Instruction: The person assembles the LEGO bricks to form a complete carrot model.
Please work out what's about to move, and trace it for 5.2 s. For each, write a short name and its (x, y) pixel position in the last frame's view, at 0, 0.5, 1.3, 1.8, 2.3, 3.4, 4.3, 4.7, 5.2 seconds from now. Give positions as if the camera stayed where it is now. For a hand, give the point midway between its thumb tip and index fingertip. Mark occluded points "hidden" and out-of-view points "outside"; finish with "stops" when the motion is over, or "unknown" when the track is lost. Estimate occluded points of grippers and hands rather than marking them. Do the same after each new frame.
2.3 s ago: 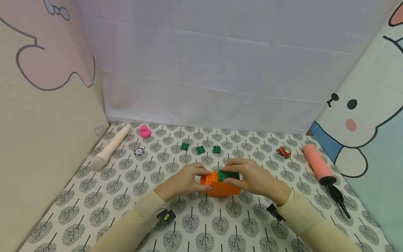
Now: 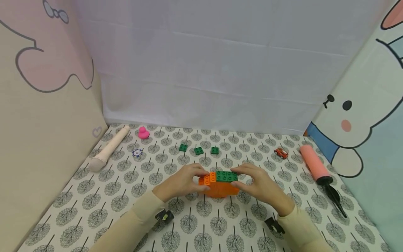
green square LEGO brick: (183, 148) (183, 148) (183, 148) (191, 151) (208, 170) (210, 175) stops
left hand: (209, 181) (193, 161) (183, 148) (190, 152) (208, 172) (211, 177) (211, 177) (207, 165) (199, 153)

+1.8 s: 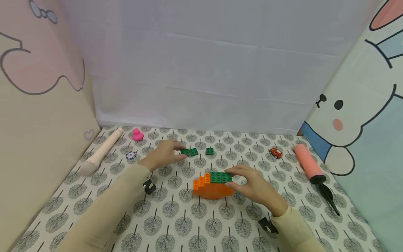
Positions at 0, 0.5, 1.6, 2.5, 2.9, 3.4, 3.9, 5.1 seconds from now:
green square LEGO brick: (185, 152) (202, 172) (204, 177) stops
left hand: (185, 153) (202, 174) (205, 178) (205, 178) (201, 167) (194, 154) (194, 152) (192, 158)

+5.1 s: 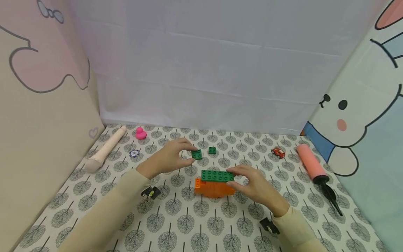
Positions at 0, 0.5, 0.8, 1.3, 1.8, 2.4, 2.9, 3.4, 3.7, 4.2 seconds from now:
green square LEGO brick: (197, 155) (200, 172) stops
left hand: (195, 156) (198, 173) (199, 174) (199, 175) stops
right hand: (225, 177) (226, 177) (226, 178) (225, 177) (225, 178) (225, 177) (225, 159) (216, 149) (211, 149) (212, 150)

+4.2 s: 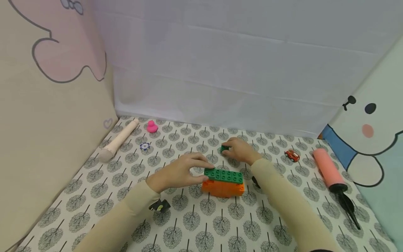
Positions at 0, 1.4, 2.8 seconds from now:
green square LEGO brick: (225, 148) (242, 177) (242, 177)
right hand: (221, 149) (240, 179) (240, 179)

